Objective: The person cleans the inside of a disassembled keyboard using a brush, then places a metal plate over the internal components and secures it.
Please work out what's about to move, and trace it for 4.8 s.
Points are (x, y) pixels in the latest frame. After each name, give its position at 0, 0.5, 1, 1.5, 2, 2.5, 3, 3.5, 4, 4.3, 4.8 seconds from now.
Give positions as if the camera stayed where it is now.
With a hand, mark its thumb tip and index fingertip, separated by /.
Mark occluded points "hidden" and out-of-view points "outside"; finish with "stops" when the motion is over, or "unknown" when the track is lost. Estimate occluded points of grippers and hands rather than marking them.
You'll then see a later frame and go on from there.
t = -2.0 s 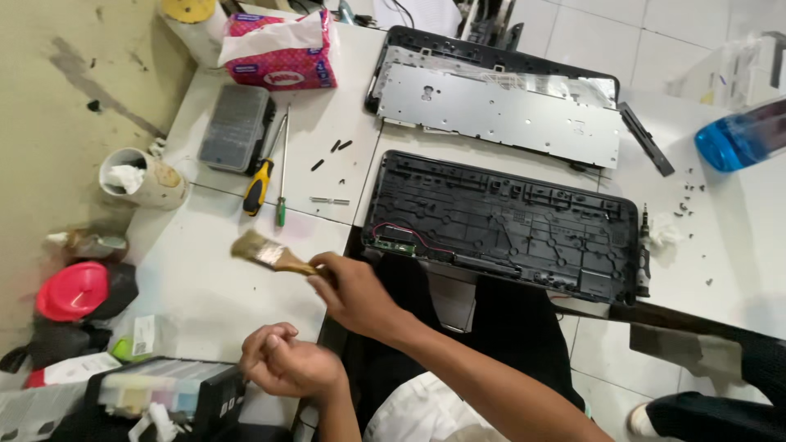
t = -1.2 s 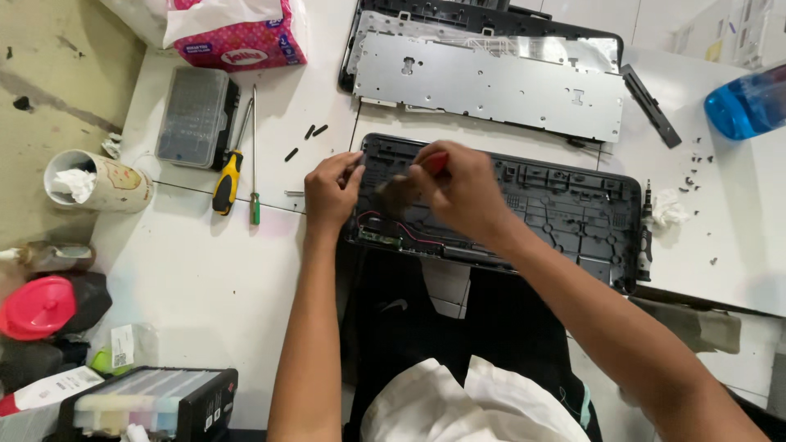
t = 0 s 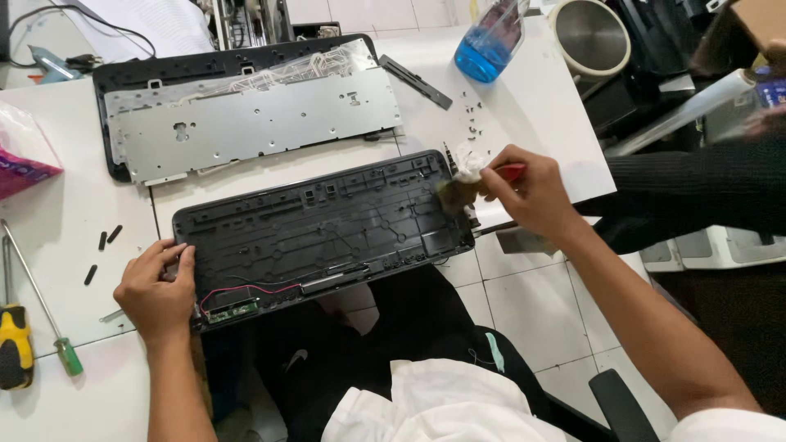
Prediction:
wooden paintbrush with red tip: (479, 184) (476, 201) (456, 153) (430, 158) (368, 184) (232, 219) (164, 218) (199, 223) (245, 207) (251, 270) (246, 260)
black keyboard bottom case: (323, 238) (325, 237) (322, 237) (320, 237) (312, 237) (322, 239) (325, 240) (320, 230) (322, 223) stops
left hand: (184, 248)/(182, 247) (182, 248)/(179, 246) (180, 249)/(177, 247) (180, 247)/(173, 244) (177, 248)/(170, 245) (167, 249)/(162, 226) (170, 250)/(152, 224) (168, 243)/(150, 219) (168, 244)/(155, 222) (185, 240)/(157, 221) (190, 240)/(159, 221)
right hand: (480, 174)/(484, 178) (472, 178)/(481, 189) (454, 126)/(464, 137) (428, 128)/(433, 137) (374, 165)/(378, 170) (237, 220)/(240, 214) (152, 207)/(156, 198) (195, 223)/(193, 212) (244, 209)/(249, 201) (252, 260)/(253, 252) (242, 238)/(250, 245)

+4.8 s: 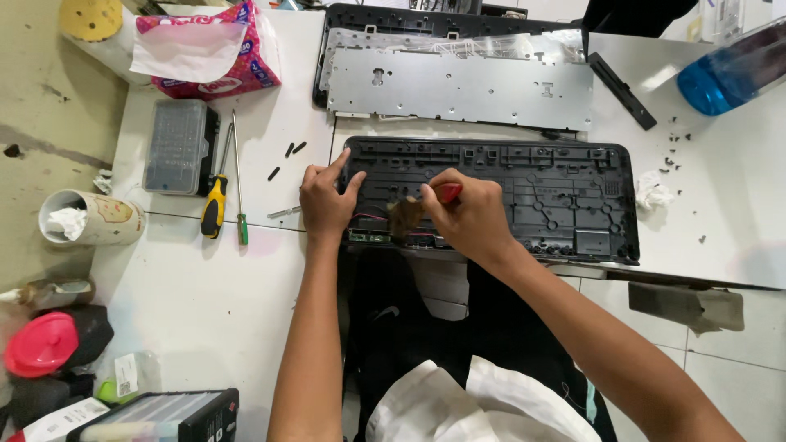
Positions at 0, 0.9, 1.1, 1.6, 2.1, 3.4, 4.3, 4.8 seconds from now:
wooden paintbrush with red tip: (420, 209) (423, 214) (427, 215) (452, 196) (424, 216) (490, 169) (490, 169) (483, 167)
small green circuit board: (368, 238) (368, 238) (368, 238) (368, 238) (368, 238) (365, 237) (396, 204) (391, 189)
left hand: (361, 175)/(345, 151) (361, 175)/(344, 149) (367, 171)/(351, 146) (360, 174)/(343, 151) (361, 175)/(343, 149) (333, 185)/(335, 171) (365, 210)/(380, 185) (380, 196)/(379, 183)
right hand: (426, 188)/(429, 197) (432, 198)/(434, 201) (437, 196)/(438, 202) (470, 168)/(466, 181) (434, 195)/(435, 201) (376, 245)/(374, 228) (412, 196)/(403, 191) (483, 177)/(487, 151)

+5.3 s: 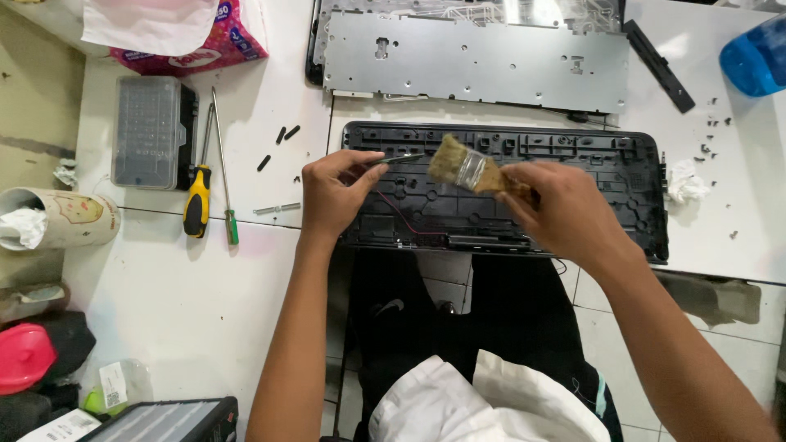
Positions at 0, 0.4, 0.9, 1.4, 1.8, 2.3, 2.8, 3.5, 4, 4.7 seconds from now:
wooden paintbrush with red tip: (489, 176) (433, 228) (434, 224) (433, 226) (414, 249) (413, 258) (418, 272) (518, 178) (693, 133) (468, 240)
right hand: (505, 199)/(501, 179) (467, 231)/(449, 223) (462, 230)/(448, 225) (463, 237)/(443, 224) (449, 262)/(430, 244) (451, 276)/(424, 249) (448, 286)/(433, 273) (546, 201)/(533, 181) (712, 150)/(716, 131) (494, 251)/(480, 237)

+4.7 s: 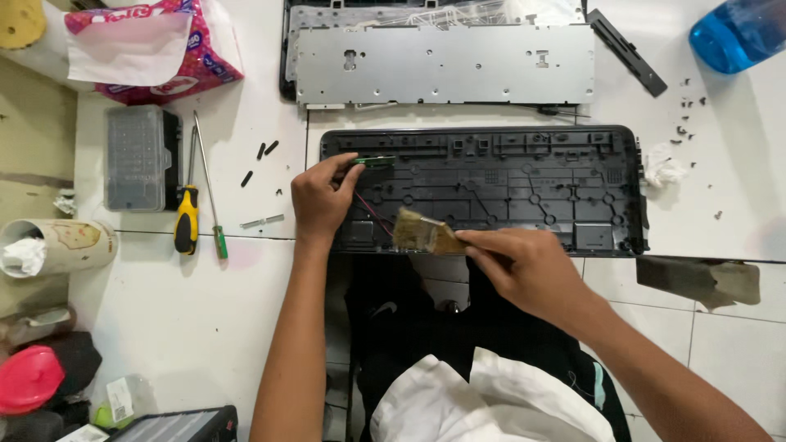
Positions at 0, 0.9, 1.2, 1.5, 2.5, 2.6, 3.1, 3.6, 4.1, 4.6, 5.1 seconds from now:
wooden paintbrush with red tip: (448, 239) (391, 219) (382, 220) (388, 224) (361, 241) (367, 230) (362, 223) (363, 240) (361, 226) (379, 252) (367, 239)
right hand: (472, 249)/(459, 236) (414, 224)/(402, 210) (408, 224)/(393, 213) (412, 228)/(401, 217) (390, 246)/(372, 238) (393, 237)/(378, 227) (391, 227)/(374, 220) (383, 243)/(368, 238) (390, 235)/(374, 226) (403, 255)/(388, 247) (386, 248)/(372, 238)

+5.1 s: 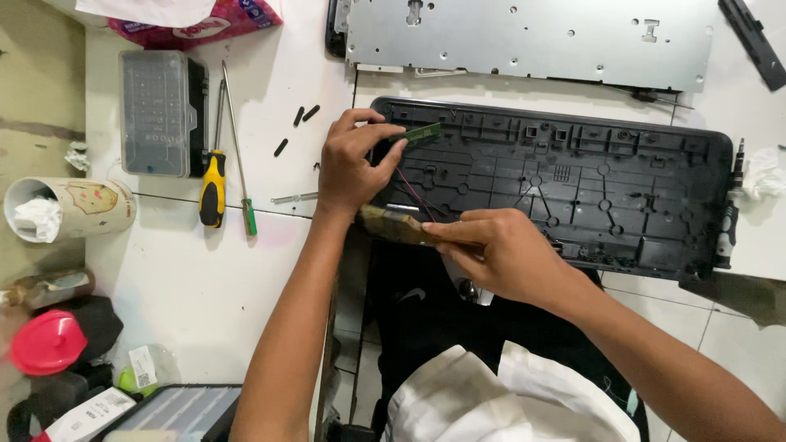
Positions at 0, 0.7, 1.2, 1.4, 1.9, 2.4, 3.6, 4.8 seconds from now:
wooden paintbrush with red tip: (420, 232) (416, 236) (417, 234) (430, 215) (423, 236) (421, 234) (419, 243) (422, 222)
right hand: (441, 244)/(425, 230) (447, 250)/(431, 239) (447, 252)/(428, 238) (457, 234)/(442, 215) (457, 252)/(430, 233) (448, 248)/(428, 231) (454, 264)/(433, 245) (451, 239)/(430, 217)

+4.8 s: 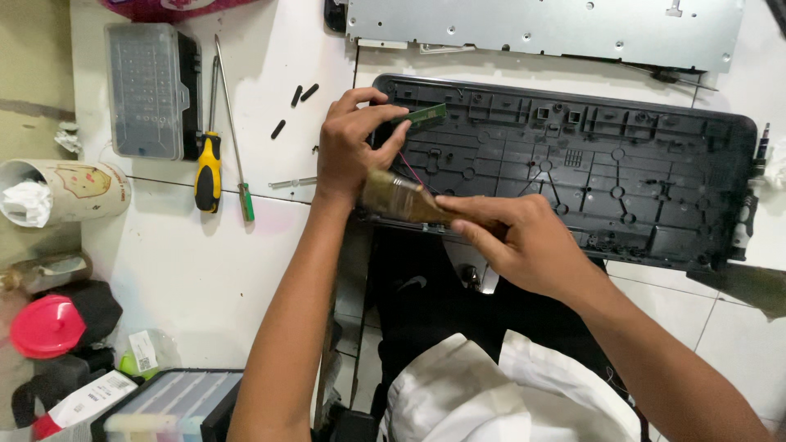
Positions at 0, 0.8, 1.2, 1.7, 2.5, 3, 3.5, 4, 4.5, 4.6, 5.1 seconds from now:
wooden paintbrush with red tip: (427, 207) (426, 222) (432, 217) (435, 216) (447, 191) (430, 193) (426, 209) (518, 200) (402, 222) (394, 236) (722, 185)
small green circuit board: (422, 115) (422, 114) (421, 115) (421, 113) (422, 114) (423, 113) (422, 112) (422, 114) (420, 116) (422, 116) (418, 146)
black keyboard bottom case: (556, 171) (555, 173) (553, 176) (554, 174) (558, 173) (560, 171) (560, 173) (555, 174) (548, 186) stops
left hand: (407, 120)/(406, 111) (405, 121)/(404, 112) (404, 120)/(403, 111) (403, 118)/(402, 110) (403, 119)/(402, 110) (403, 118)/(400, 110) (406, 122)/(403, 112) (404, 120)/(403, 110) (400, 122)/(397, 109) (404, 122)/(399, 108) (403, 146)/(400, 123)
right hand: (457, 226)/(436, 202) (458, 241)/(435, 218) (458, 240)/(438, 216) (457, 236)/(437, 217) (477, 215)/(462, 191) (461, 216)/(443, 194) (465, 232)/(441, 214) (554, 234)/(549, 201) (427, 238)/(409, 218) (430, 252)/(411, 230) (729, 223)/(751, 200)

